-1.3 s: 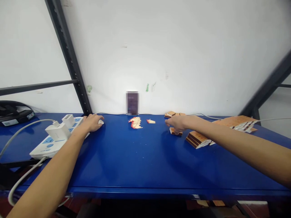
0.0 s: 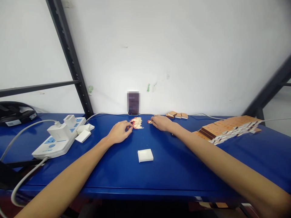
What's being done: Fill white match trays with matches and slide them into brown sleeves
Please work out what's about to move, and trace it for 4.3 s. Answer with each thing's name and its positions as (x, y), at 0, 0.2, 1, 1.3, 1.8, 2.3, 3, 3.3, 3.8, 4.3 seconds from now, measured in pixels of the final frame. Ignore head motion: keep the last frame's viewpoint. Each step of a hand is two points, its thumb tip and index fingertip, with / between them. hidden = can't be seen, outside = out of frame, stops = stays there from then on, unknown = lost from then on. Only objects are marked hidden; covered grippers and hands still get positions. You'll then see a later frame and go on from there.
small bunch of red-tipped matches: (150, 122) (149, 128) (142, 137) (144, 137) (140, 135) (137, 132) (140, 133) (140, 133) (141, 138) (143, 139)
left hand: (132, 128)/(133, 129) (135, 131)/(136, 131) (138, 134)/(142, 135) (133, 130)/(136, 129) (126, 125)/(130, 125) (131, 130)/(134, 130) (134, 134)/(138, 135) (134, 132)/(136, 133) (133, 121)/(130, 128) (126, 120)/(129, 129)
right hand: (152, 122)/(153, 123) (152, 129)/(151, 129) (145, 140)/(146, 141) (145, 142)/(145, 137) (141, 135)/(138, 135) (140, 133)/(139, 134) (143, 134)/(142, 134) (143, 134)/(142, 135) (144, 137)/(144, 139) (143, 132)/(143, 134)

